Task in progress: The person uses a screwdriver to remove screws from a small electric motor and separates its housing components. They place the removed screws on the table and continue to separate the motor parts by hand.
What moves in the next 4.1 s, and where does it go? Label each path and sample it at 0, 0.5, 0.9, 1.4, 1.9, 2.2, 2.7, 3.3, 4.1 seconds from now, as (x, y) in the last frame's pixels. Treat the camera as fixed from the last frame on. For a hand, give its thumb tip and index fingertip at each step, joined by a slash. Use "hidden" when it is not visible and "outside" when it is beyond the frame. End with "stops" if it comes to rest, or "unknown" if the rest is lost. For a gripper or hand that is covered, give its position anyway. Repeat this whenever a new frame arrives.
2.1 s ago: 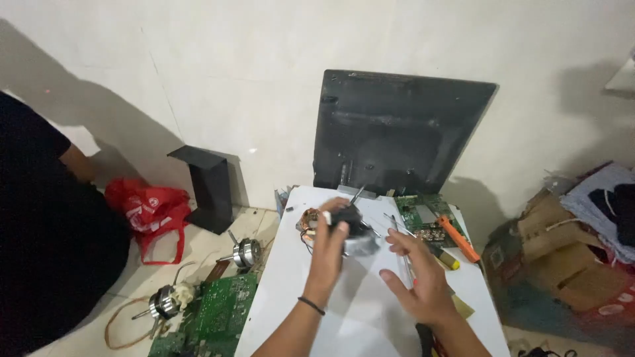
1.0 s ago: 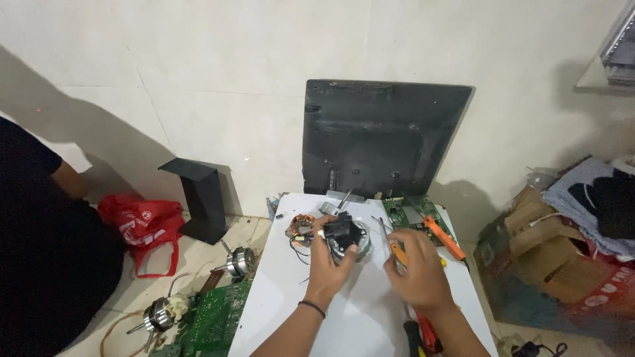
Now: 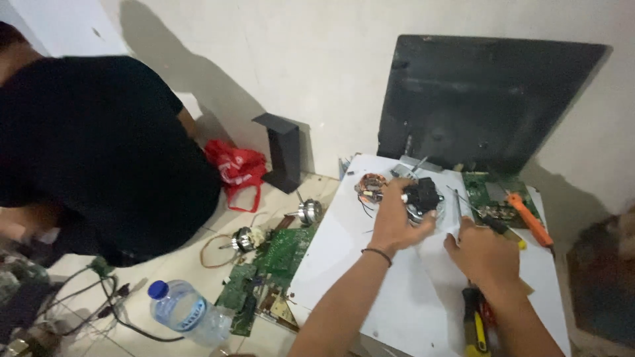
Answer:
silver motor housing with black gearbox: (422, 199) (423, 200) (424, 201) (417, 203) (423, 212) (421, 213) (420, 206) (410, 195) (400, 201)
long screwdriver with black and yellow handle: (469, 285) (469, 285) (469, 285) (469, 285) (469, 285) (474, 259) (472, 265) (518, 243) (567, 190)
left hand: (433, 215)/(411, 180) (437, 218)/(415, 183) (436, 215)/(413, 183) (421, 217)/(406, 184) (425, 223)/(416, 191) (425, 228)/(417, 192) (428, 222)/(417, 188) (407, 198)/(396, 179) (388, 197)/(390, 185)
right hand: (452, 239)/(469, 237) (454, 245)/(471, 227) (454, 245)/(469, 226) (457, 253)/(469, 241) (452, 288)/(474, 266) (463, 305)/(479, 283) (462, 316)/(469, 293) (539, 299)/(509, 294) outside

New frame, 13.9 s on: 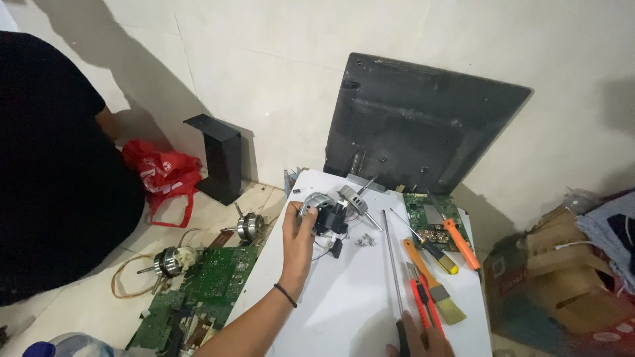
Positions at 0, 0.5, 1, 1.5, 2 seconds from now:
silver motor housing with black gearbox: (325, 217) (345, 226) (358, 235) (360, 237) (337, 218)
long screwdriver with black and yellow handle: (398, 293) (388, 240) stops
left hand: (313, 210)/(313, 214) (327, 219)/(327, 209) (344, 230)/(345, 228) (346, 231)/(345, 229) (323, 218)/(322, 208)
right hand: (386, 346)/(402, 315) (373, 272)/(366, 260) (361, 262)/(360, 253) (360, 265)/(359, 255) (365, 280)/(361, 273)

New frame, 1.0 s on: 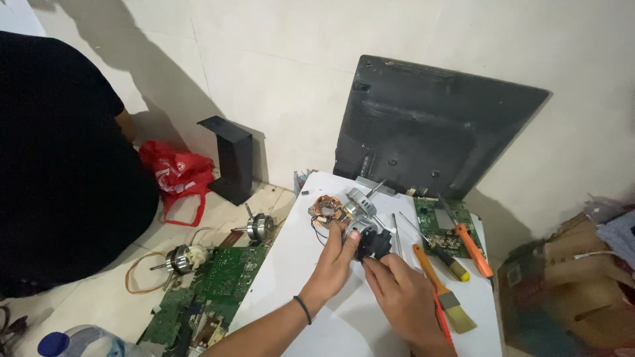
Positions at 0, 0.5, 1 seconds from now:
silver motor housing with black gearbox: (368, 241) (371, 243) (348, 223)
left hand: (355, 235)/(355, 233) (356, 237)/(356, 234) (334, 223)/(332, 212)
right hand: (371, 268)/(370, 259) (370, 271)/(369, 261) (375, 287)/(370, 279)

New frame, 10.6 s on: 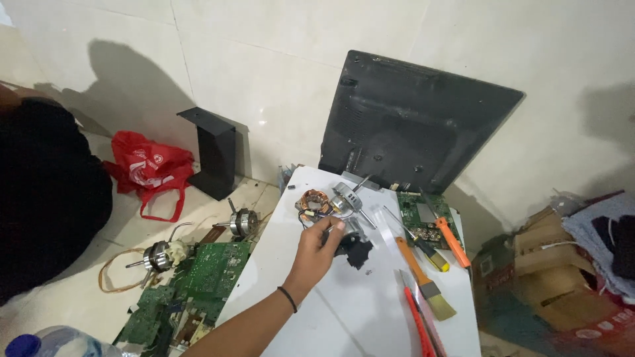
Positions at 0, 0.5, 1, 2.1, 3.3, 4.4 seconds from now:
silver motor housing with black gearbox: (348, 243) (343, 231) (346, 232) (356, 240) stops
long screwdriver with black and yellow handle: hidden hidden (396, 296) (395, 308) stops
left hand: (341, 225)/(347, 233) (343, 224)/(340, 226) (346, 230)/(344, 222) (355, 256)/(353, 227) stops

